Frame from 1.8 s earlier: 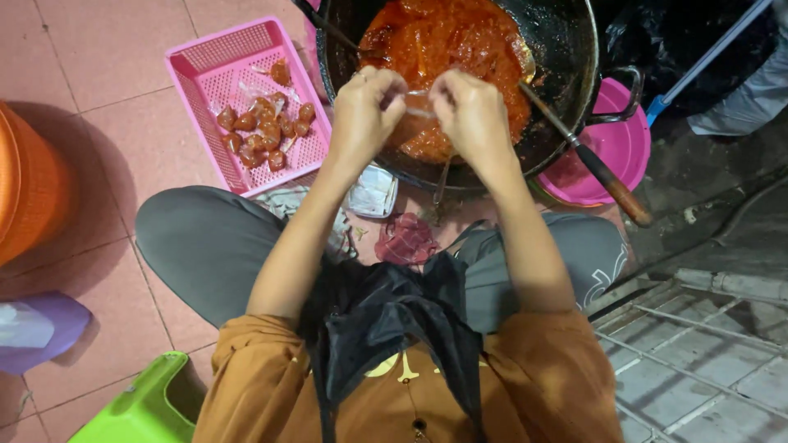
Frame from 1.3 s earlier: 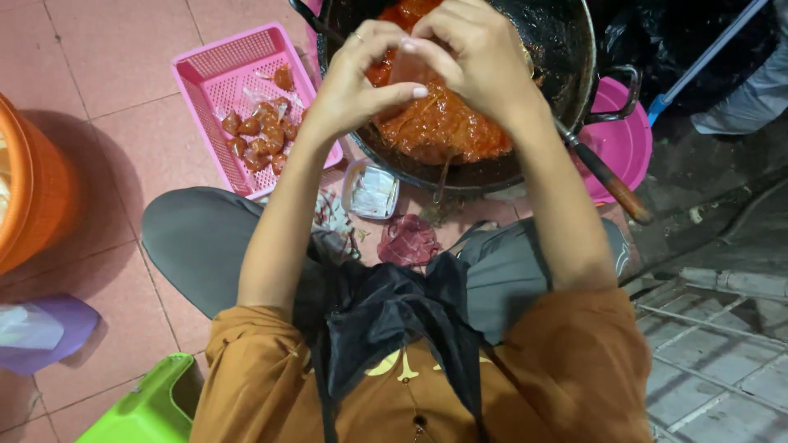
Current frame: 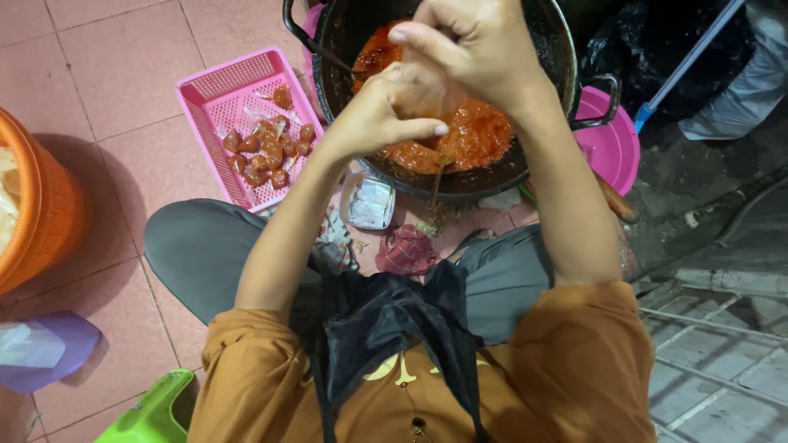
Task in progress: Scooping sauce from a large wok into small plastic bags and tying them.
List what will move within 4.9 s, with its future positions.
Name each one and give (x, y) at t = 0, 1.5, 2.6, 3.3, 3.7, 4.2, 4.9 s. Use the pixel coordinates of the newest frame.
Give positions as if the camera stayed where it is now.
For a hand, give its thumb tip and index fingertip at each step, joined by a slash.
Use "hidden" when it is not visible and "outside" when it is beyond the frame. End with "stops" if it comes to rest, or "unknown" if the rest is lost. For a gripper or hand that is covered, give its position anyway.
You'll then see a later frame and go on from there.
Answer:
small clear plastic sauce bag: (433, 89) (397, 214) (370, 209) (347, 234) (329, 226) hidden hidden
left hand: (440, 125)/(434, 110) (377, 207)/(382, 198) (359, 207)/(362, 197) (345, 220)/(347, 224) (314, 212)/(319, 218) (274, 183)/(272, 177) (339, 195)/(350, 211)
right hand: (403, 30)/(421, 38) (380, 232)/(370, 226) (363, 211)/(364, 195) (348, 227)/(351, 222) (365, 206)/(366, 205) (344, 209)/(348, 204) (348, 200)/(355, 199)

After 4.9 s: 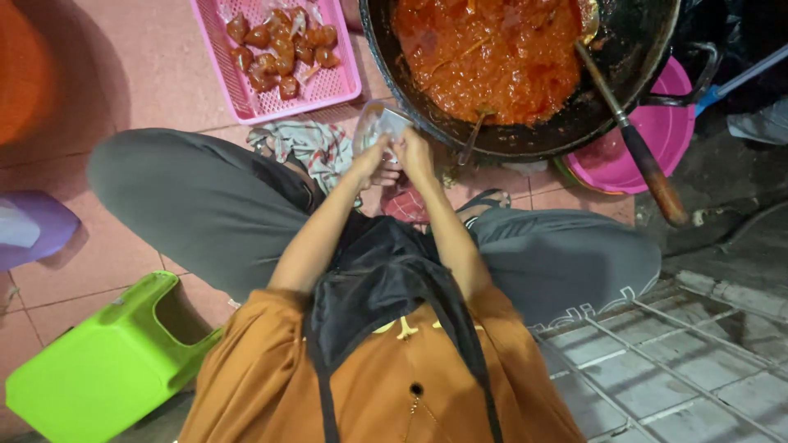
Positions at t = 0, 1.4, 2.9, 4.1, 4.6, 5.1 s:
small clear plastic sauce bag: (392, 153) (398, 194) (434, 171) (459, 187) (421, 102) (423, 126)
metal spoon: (474, 135) (474, 135) (474, 135) (474, 135) (474, 135) outside
left hand: (386, 135)/(392, 155) (401, 185)/(392, 188) (424, 172)/(427, 157) (458, 171)/(468, 138) (410, 69)/(417, 44) (401, 100)/(422, 99)
right hand: (394, 143)/(402, 143) (408, 193)/(414, 192) (431, 195)/(443, 194) (435, 207)/(452, 190) (477, 165)/(491, 126) outside

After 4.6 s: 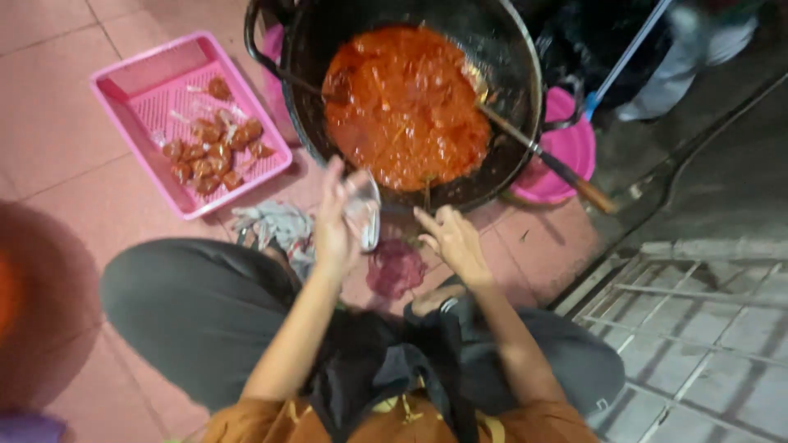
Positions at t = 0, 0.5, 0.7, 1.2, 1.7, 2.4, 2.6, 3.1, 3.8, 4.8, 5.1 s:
small clear plastic sauce bag: (359, 209) (368, 223) (360, 218) (357, 215) (344, 220) (343, 210) (344, 214) (354, 170) (334, 174) (341, 180) (339, 180)
metal spoon: (427, 194) (431, 38) (402, 11) (396, 52) (425, 85) (381, 69) (411, 77) (444, 142) (434, 145) (421, 149) (427, 154)
left hand: (340, 189)/(340, 165) (342, 210)/(360, 199) (334, 205)/(352, 195) (332, 202)/(349, 192) (320, 193)/(337, 180) (320, 192)/(336, 180) (322, 197)/(339, 184) (326, 167)/(338, 148) (308, 169)/(321, 151) (314, 173)/(329, 156) (311, 174)/(328, 158)
right hand: (426, 238)/(424, 204) (483, 16)/(469, 23) outside (433, 24)/(425, 34) (465, 56)/(454, 65) (424, 49)/(412, 57) (460, 60)/(446, 67) (488, 124)/(478, 127) (470, 139)/(463, 138) (455, 145)/(451, 141) (451, 149)/(447, 143)

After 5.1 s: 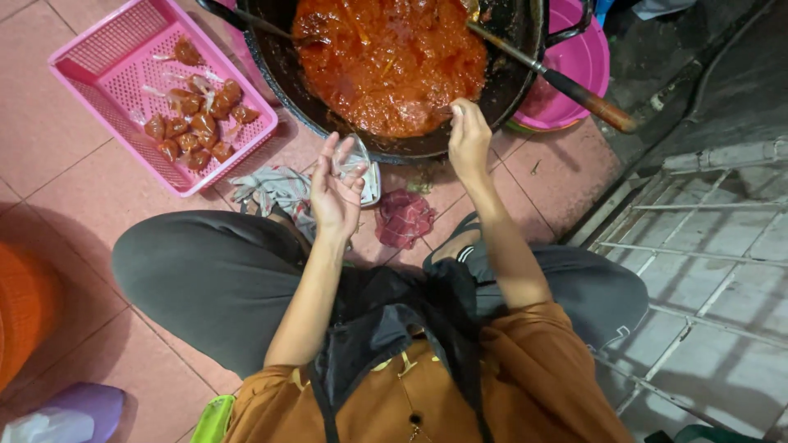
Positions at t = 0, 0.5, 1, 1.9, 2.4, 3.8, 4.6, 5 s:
small clear plastic sauce bag: (348, 160) (340, 155) (348, 158) (386, 132) (395, 125) (396, 124) (367, 119) (383, 119)
metal spoon: (441, 113) (461, 103) (449, 126) (487, 119) (501, 71) (429, 126) (460, 116) (480, 73)
left hand: (318, 158)/(333, 136) (310, 159)/(325, 137) (320, 157)/(335, 138) (345, 124)/(370, 101) (349, 123)/(373, 95) (339, 122)/(371, 93) (310, 126)/(340, 93) (328, 122)/(358, 92)
right hand: (467, 105)/(461, 99) (484, 105)/(480, 101) (484, 124)/(477, 122) (548, 125)/(535, 124) (595, 35)/(571, 47) (446, 147)/(448, 136) (511, 107)/(498, 108) (554, 53)/(530, 59)

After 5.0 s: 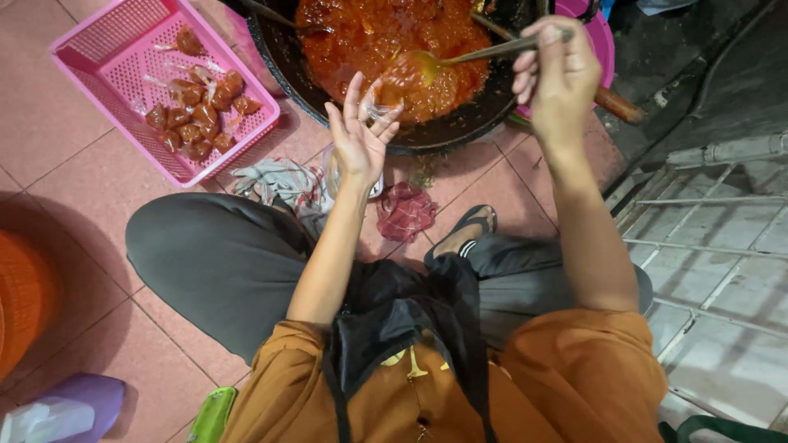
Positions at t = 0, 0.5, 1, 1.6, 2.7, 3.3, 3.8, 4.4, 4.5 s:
small clear plastic sauce bag: (380, 102) (379, 98) (377, 101) (381, 175) (386, 143) (390, 162) (417, 169) (378, 174) (381, 172)
metal spoon: (478, 55) (440, 74) (466, 80) (419, 129) stops
left hand: (325, 104)/(356, 75) (324, 103)/(355, 73) (322, 106)/(353, 76) (358, 173)/(368, 162) (400, 169)/(396, 131) (400, 167)/(410, 157) (421, 195)/(436, 174) (392, 178)/(392, 175) (392, 182)/(386, 191)
right hand: (552, 29)/(528, 36) (501, 59)/(486, 59) (519, 80)/(506, 78) (400, 177)/(386, 179) (402, 137)/(397, 125) (351, 137)/(364, 124) (388, 136)/(390, 130) (399, 177)/(369, 142) (397, 173)/(378, 151)

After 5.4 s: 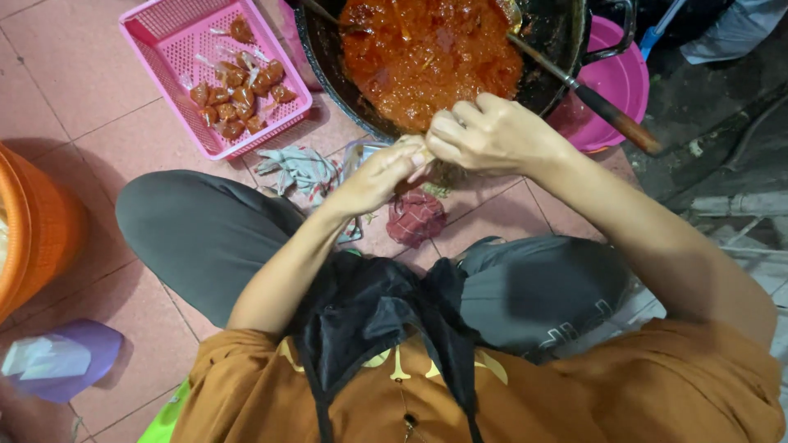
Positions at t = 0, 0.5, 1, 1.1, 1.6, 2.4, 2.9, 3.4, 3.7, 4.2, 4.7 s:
small clear plastic sauce bag: (422, 155) (381, 156) (347, 165) (349, 168) (362, 170) (357, 171) (339, 186) (337, 177) hidden hidden hidden
small clear plastic bag: hidden hidden hidden hidden hidden hidden hidden hidden hidden (397, 183) (384, 192)
left hand: (418, 159)/(415, 177) (363, 165)/(360, 158) (348, 171)/(343, 169) (344, 165)/(341, 162) (359, 171)/(359, 166) (354, 171)/(351, 165) (337, 173)/(342, 173) (327, 178)/(329, 184) (301, 138)/(281, 126) (365, 185)/(366, 184) (387, 172)/(388, 188)
right hand: (444, 141)/(447, 130) (401, 134)/(394, 144) (359, 177)/(366, 172) (360, 175)/(360, 175) (371, 163)/(373, 163) (360, 172)/(369, 156) (343, 176)/(340, 165) (370, 171)/(368, 166) (377, 179)/(378, 180) (412, 177)/(409, 177) (379, 189)/(381, 189)

